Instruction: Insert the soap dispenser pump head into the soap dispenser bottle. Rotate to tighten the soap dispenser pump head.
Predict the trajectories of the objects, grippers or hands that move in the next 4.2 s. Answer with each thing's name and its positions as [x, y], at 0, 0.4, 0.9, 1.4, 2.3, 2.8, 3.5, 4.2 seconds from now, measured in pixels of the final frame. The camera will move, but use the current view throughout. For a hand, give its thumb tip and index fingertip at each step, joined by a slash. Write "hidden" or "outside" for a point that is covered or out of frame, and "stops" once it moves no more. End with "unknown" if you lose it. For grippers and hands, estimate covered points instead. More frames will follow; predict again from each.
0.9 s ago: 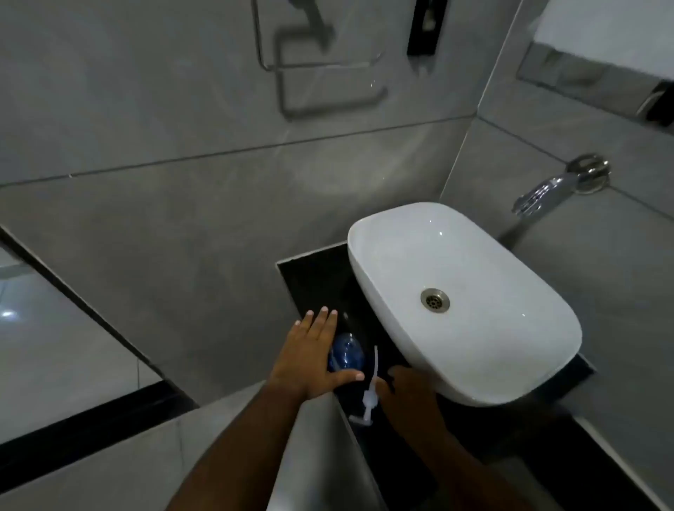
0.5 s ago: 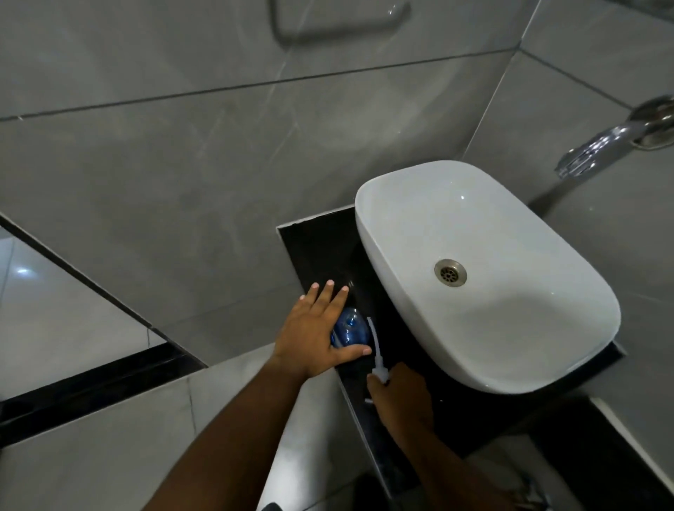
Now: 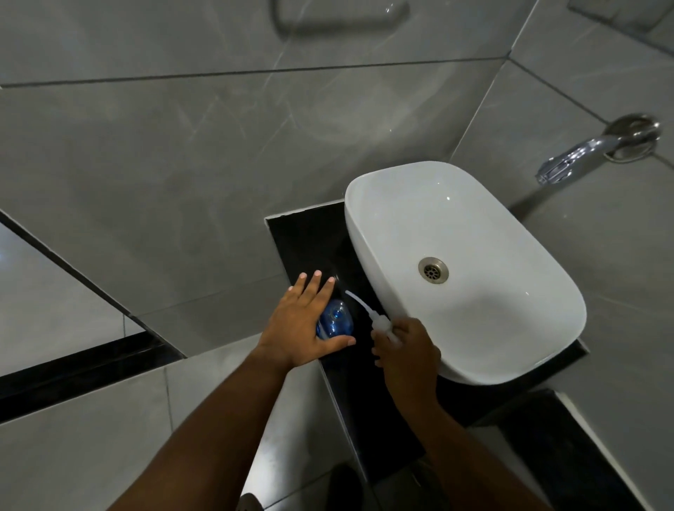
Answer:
white soap dispenser pump head: [381, 325] [384, 297] [357, 282] [340, 305] stops
right hand: [375, 329]/[385, 324] [383, 301]/[388, 283] [343, 288]/[347, 264] [332, 311]/[333, 285] [339, 323]/[336, 300] [334, 317]/[344, 310] [334, 321]/[344, 309] [337, 324]/[331, 299]

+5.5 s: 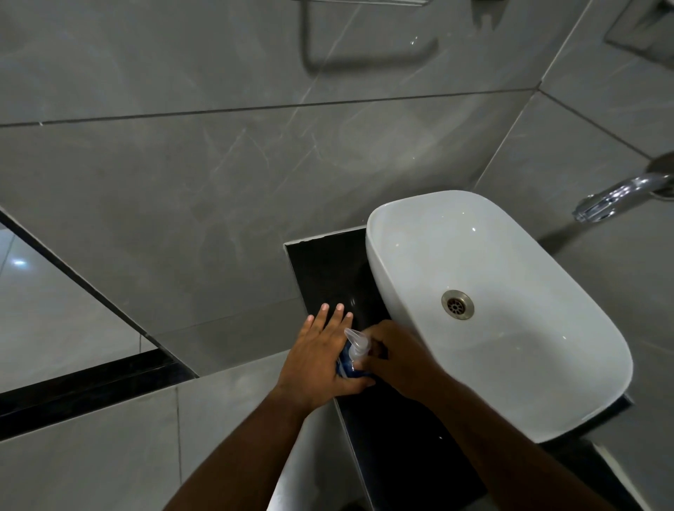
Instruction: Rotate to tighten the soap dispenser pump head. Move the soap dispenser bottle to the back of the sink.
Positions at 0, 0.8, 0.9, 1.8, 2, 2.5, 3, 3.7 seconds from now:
blue soap dispenser bottle: [351, 361] [352, 362] [351, 363] [356, 363] [356, 364] [356, 363] [335, 315] [303, 244]
white soap dispenser pump head: [358, 343] [360, 344] [359, 344] [358, 347] [358, 350] [359, 348] [342, 300] [303, 221]
left hand: [374, 376]/[351, 311] [370, 378]/[350, 323] [373, 378]/[350, 321] [375, 378]/[354, 322] [375, 378]/[356, 321] [374, 375]/[350, 310] [350, 329]/[337, 294] [299, 264]/[293, 247]
right hand: [353, 362]/[361, 351] [355, 358]/[360, 345] [357, 361]/[357, 340] [356, 348]/[359, 335] [358, 351]/[357, 335] [357, 373]/[356, 353] [340, 322]/[339, 315] [303, 236]/[309, 243]

